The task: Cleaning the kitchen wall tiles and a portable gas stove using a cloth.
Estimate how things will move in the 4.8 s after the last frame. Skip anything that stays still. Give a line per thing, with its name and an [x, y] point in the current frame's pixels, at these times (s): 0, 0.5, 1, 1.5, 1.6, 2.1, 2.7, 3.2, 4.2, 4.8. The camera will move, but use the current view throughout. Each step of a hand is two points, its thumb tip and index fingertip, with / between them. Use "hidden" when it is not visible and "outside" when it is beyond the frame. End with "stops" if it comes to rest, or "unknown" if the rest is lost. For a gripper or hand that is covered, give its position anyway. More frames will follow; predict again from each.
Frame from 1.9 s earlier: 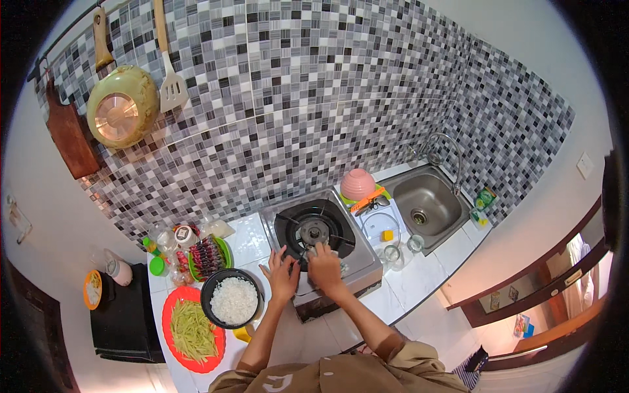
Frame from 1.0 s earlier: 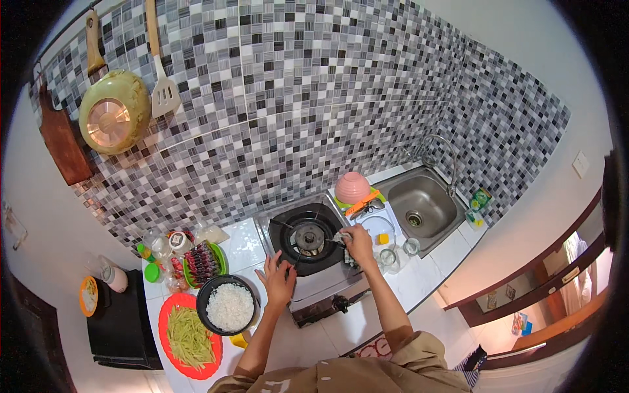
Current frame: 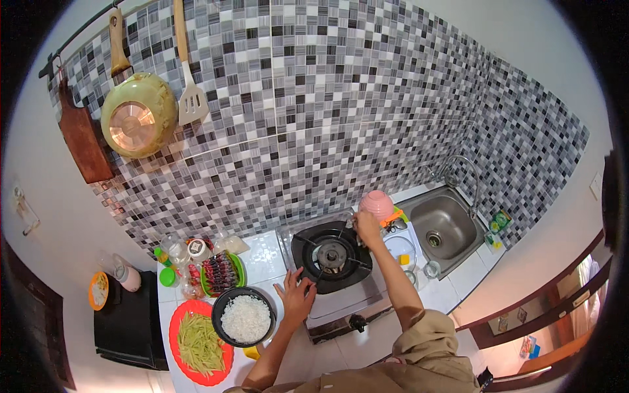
grey-green striped cloth: [354, 226] [323, 224] [327, 220] [318, 233] [305, 235] [319, 261] [314, 262] [296, 303] [355, 293] [376, 307]
left hand: [314, 288]/[310, 287] [314, 289]/[311, 286] [315, 289]/[311, 287] [315, 289]/[312, 287] [316, 289]/[313, 286] [315, 291]/[302, 276] [313, 288]/[281, 274] [301, 319]/[285, 300] [323, 306]/[317, 285] [323, 305]/[320, 288]
right hand: [355, 221]/[354, 217] [323, 223]/[321, 222] [324, 219]/[325, 218] [307, 224]/[305, 220] [298, 225]/[296, 219] [298, 252]/[300, 252] [292, 254]/[293, 255] [298, 298]/[297, 291] [354, 303]/[352, 292] [368, 322]/[368, 310]

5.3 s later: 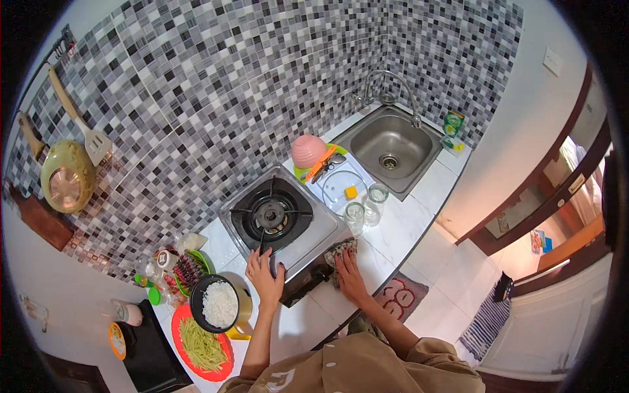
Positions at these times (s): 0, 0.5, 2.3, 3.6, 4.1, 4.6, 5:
grey-green striped cloth: [340, 255] [346, 248] [338, 253] [290, 287] [295, 275] [289, 296] [304, 293]
right hand: [337, 272]/[333, 253] [340, 265]/[343, 243] [341, 273]/[333, 251] [297, 304]/[289, 281] [300, 286]/[300, 264] [293, 308]/[291, 287] [307, 305]/[312, 283]

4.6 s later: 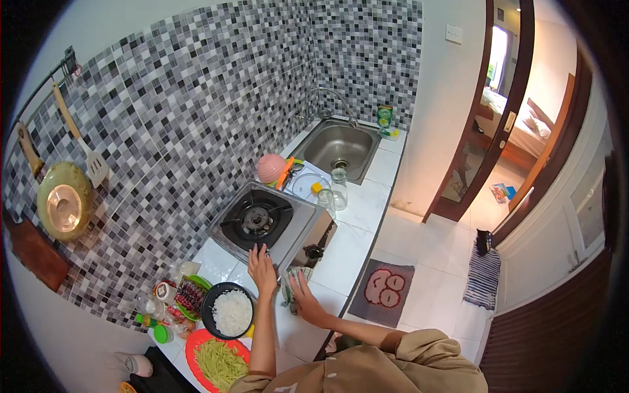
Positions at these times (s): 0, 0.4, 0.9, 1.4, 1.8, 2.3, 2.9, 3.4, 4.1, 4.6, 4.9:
grey-green striped cloth: [293, 285] [305, 282] [316, 273] [309, 266] [310, 267] [324, 271] [324, 248] [327, 233] [307, 225] [327, 227] [333, 227]
right hand: [300, 297]/[292, 274] [311, 293]/[308, 270] [320, 278]/[319, 259] [313, 277]/[310, 257] [313, 277]/[309, 258] [332, 275]/[326, 261] [332, 259]/[318, 246] [331, 240]/[322, 227] [313, 237]/[301, 226] [329, 238]/[326, 219] [332, 235]/[330, 214]

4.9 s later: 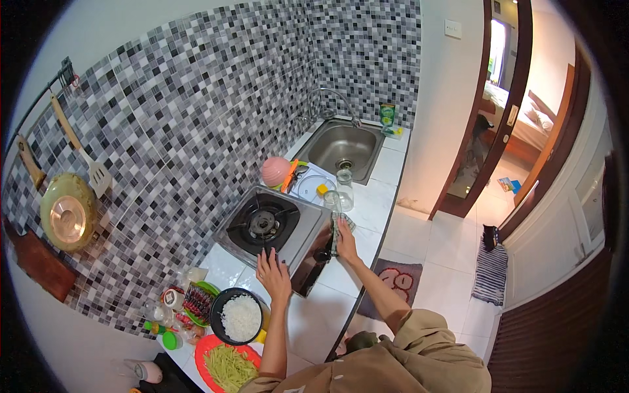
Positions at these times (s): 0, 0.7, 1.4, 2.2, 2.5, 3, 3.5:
grey-green striped cloth: [340, 229] [304, 224] [314, 278] [352, 257] [357, 238] [369, 220] [353, 260]
left hand: [283, 264]/[273, 250] [280, 262]/[270, 251] [280, 262]/[269, 250] [280, 263]/[269, 252] [280, 263]/[268, 253] [278, 265]/[267, 256] [282, 279]/[270, 273]
right hand: [340, 237]/[337, 215] [303, 243]/[294, 233] [317, 292]/[306, 278] [346, 265]/[343, 251] [348, 245]/[346, 233] [361, 230]/[360, 218] [356, 273]/[346, 262]

